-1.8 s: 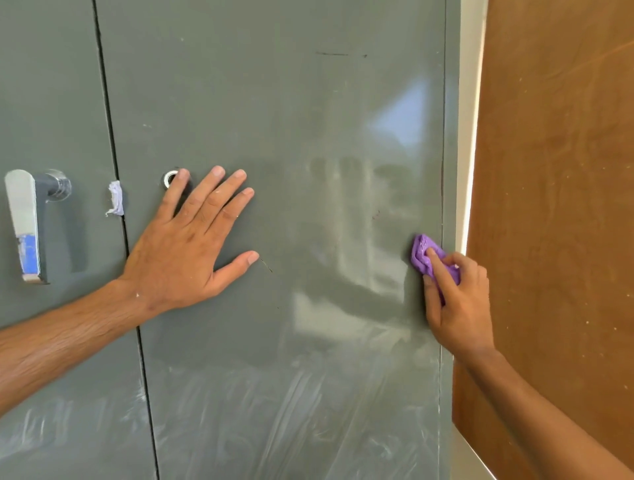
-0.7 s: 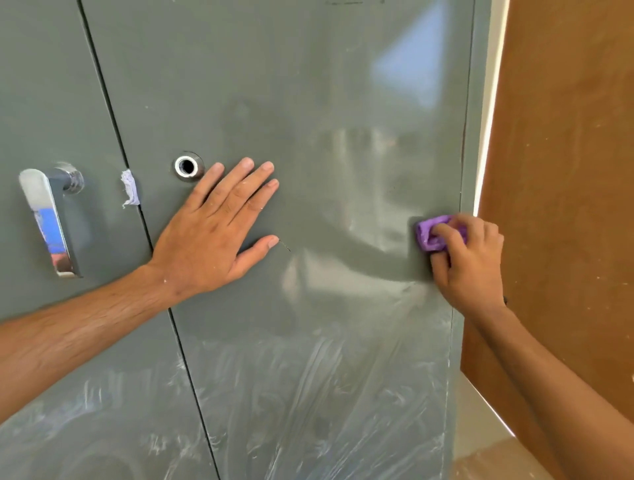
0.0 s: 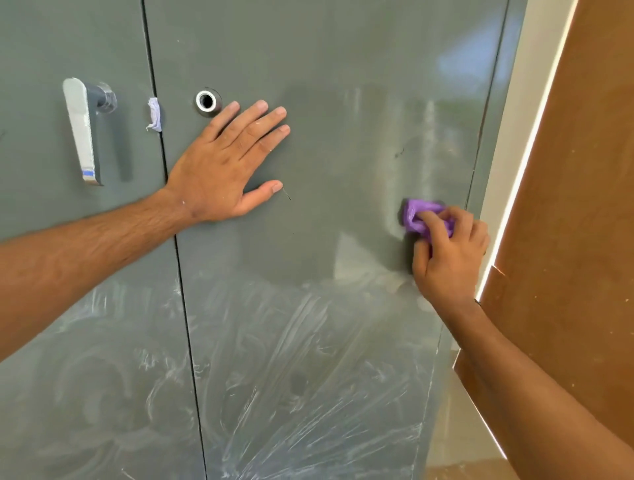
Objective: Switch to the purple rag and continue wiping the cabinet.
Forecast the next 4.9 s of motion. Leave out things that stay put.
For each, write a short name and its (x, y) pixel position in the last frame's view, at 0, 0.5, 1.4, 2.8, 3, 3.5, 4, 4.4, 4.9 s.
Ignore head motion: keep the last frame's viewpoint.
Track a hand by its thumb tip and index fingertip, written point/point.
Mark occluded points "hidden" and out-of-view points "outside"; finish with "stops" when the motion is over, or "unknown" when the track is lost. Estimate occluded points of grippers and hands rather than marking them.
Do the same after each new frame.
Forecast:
purple rag with black trim: (428, 219) (387, 253) (409, 270) (314, 283) (286, 252) (240, 302) (219, 222) (178, 248) (160, 226)
left hand: (276, 172)/(276, 115) (276, 169)/(276, 114) (274, 175)/(275, 115) (276, 176)/(275, 118) (275, 176)/(275, 119) (247, 178)/(253, 136) (170, 227)/(179, 211) (151, 282)/(151, 289) (145, 251)/(129, 208)
right hand: (420, 234)/(423, 215) (384, 266)/(382, 245) (409, 283)/(406, 266) (314, 293)/(307, 284) (293, 273)/(279, 251) (254, 311)/(242, 299) (227, 248)/(217, 225) (191, 266)/(182, 241) (199, 229)/(179, 214)

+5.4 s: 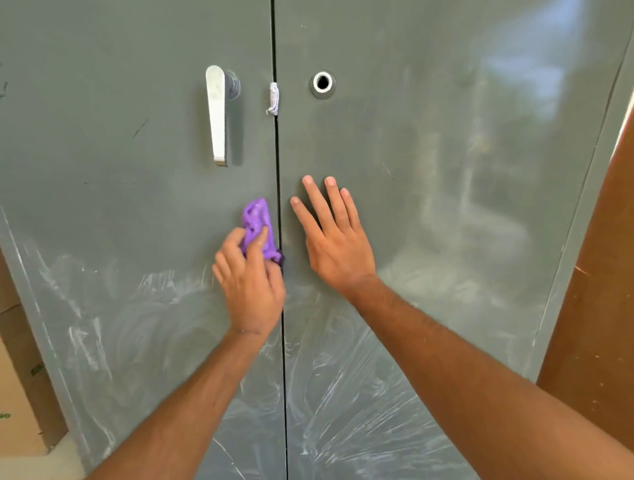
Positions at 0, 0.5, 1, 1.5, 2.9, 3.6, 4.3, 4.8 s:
purple rag with black trim: (260, 228) (272, 297) (258, 293) (198, 254) (143, 246) (30, 226) (24, 246) (55, 257)
left hand: (264, 266)/(264, 237) (263, 310)/(276, 289) (243, 310)/(262, 286) (195, 285)/(199, 252) (131, 280)/(142, 243) (41, 268)/(39, 230) (27, 284)/(29, 248) (48, 297)/(53, 261)

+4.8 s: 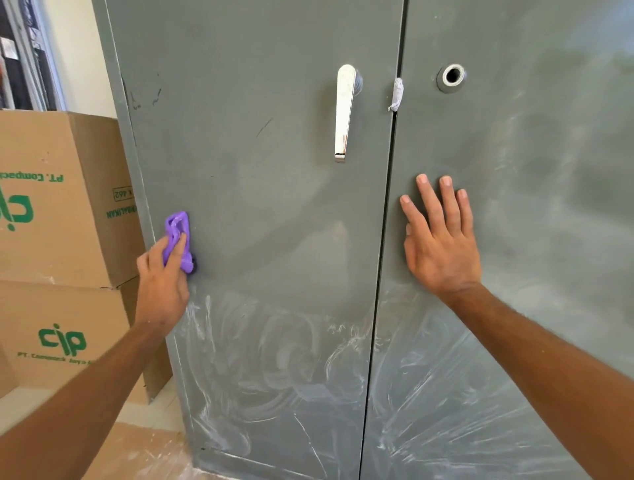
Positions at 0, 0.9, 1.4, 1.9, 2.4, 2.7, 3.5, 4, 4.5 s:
purple rag with black trim: (179, 240) (239, 318) (272, 338) (321, 325) (359, 305) (370, 294) (428, 331) (437, 286) (442, 334)
left hand: (174, 273)/(178, 242) (213, 341)/(237, 316) (243, 349)/(275, 336) (287, 334)/(324, 316) (335, 324)/(360, 294) (350, 306)/(372, 276) (421, 335)/(418, 303) (402, 232)/(420, 221) (422, 265)/(432, 228)
right hand: (420, 223)/(414, 192) (419, 223)/(413, 191) (418, 223)/(412, 191) (419, 224)/(412, 192) (417, 224)/(411, 193) (417, 225)/(412, 193) (424, 322)/(432, 302) (425, 315)/(412, 286) (443, 361)/(420, 353)

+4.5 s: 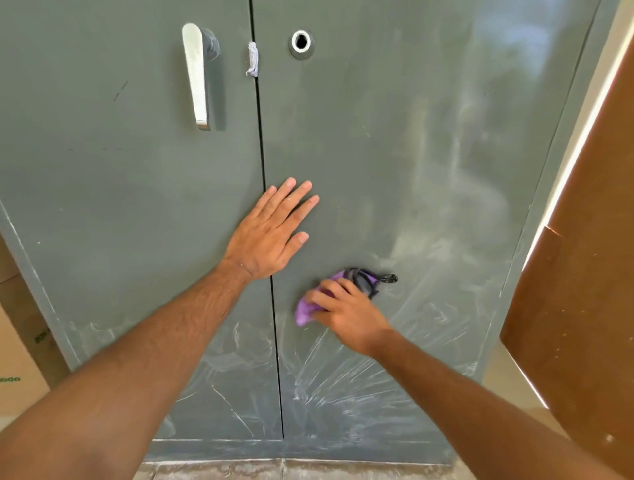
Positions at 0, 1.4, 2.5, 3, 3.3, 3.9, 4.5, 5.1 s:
purple rag with black trim: (332, 290) (518, 195) (512, 280) (484, 281) (503, 289) (474, 309) (402, 331) (381, 291)
right hand: (332, 313)/(314, 309) (526, 227)/(509, 209) (513, 301)/(501, 290) (485, 310)/(474, 291) (502, 319)/(494, 302) (480, 332)/(472, 319) (425, 346)/(407, 338) (387, 313)/(373, 299)

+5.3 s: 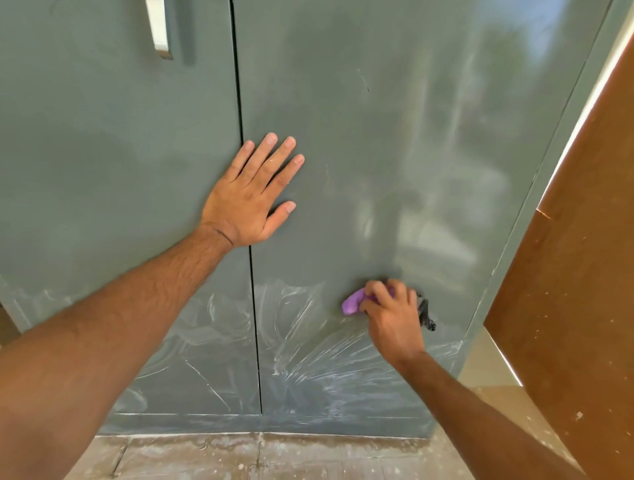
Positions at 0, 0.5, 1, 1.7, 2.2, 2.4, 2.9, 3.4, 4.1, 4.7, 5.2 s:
purple rag with black trim: (365, 298) (329, 267) (274, 295) (211, 287) (250, 279) (200, 304) (145, 277) (162, 279) (31, 261) (32, 337) (74, 330)
left hand: (289, 195)/(292, 150) (289, 194)/(291, 150) (281, 298)/(280, 314) (217, 295)/(207, 287) (251, 293)/(250, 277) (193, 321)/(198, 300) (151, 292)/(146, 278) (161, 291)/(160, 278) (52, 268)/(38, 266) (42, 336)/(23, 338) (58, 328)/(43, 329)
right hand: (376, 313)/(362, 308) (333, 289)/(319, 272) (301, 308)/(284, 297) (277, 241)/(262, 229) (272, 229)/(261, 222) stops

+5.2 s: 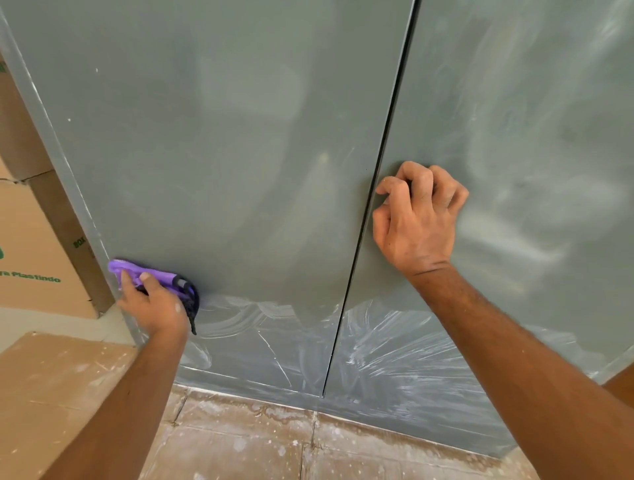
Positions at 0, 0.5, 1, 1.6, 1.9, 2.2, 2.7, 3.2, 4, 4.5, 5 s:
purple rag with black trim: (154, 280) (201, 276) (191, 273) (256, 291) (253, 316) (292, 344) (336, 435) (374, 418) (379, 429) (372, 395) (327, 389)
left hand: (140, 276)/(125, 274) (210, 279)/(182, 279) (203, 286)/(180, 264) (275, 301)/(243, 282) (271, 316)/(238, 297) (276, 350)/(284, 323) (309, 406)/(316, 400) (319, 398)/(319, 370) (358, 387)/(349, 390) (374, 413)/(349, 351) (317, 389)/(320, 374)
right hand: (397, 199)/(388, 187) (394, 199)/(387, 189) (399, 195)/(386, 189) (396, 197)/(386, 191) (397, 204)/(385, 195) (363, 286)/(348, 257) (388, 407)/(385, 402) (400, 368)/(418, 376) (395, 396)/(400, 399) (396, 384)/(371, 351) (373, 375)/(362, 368)

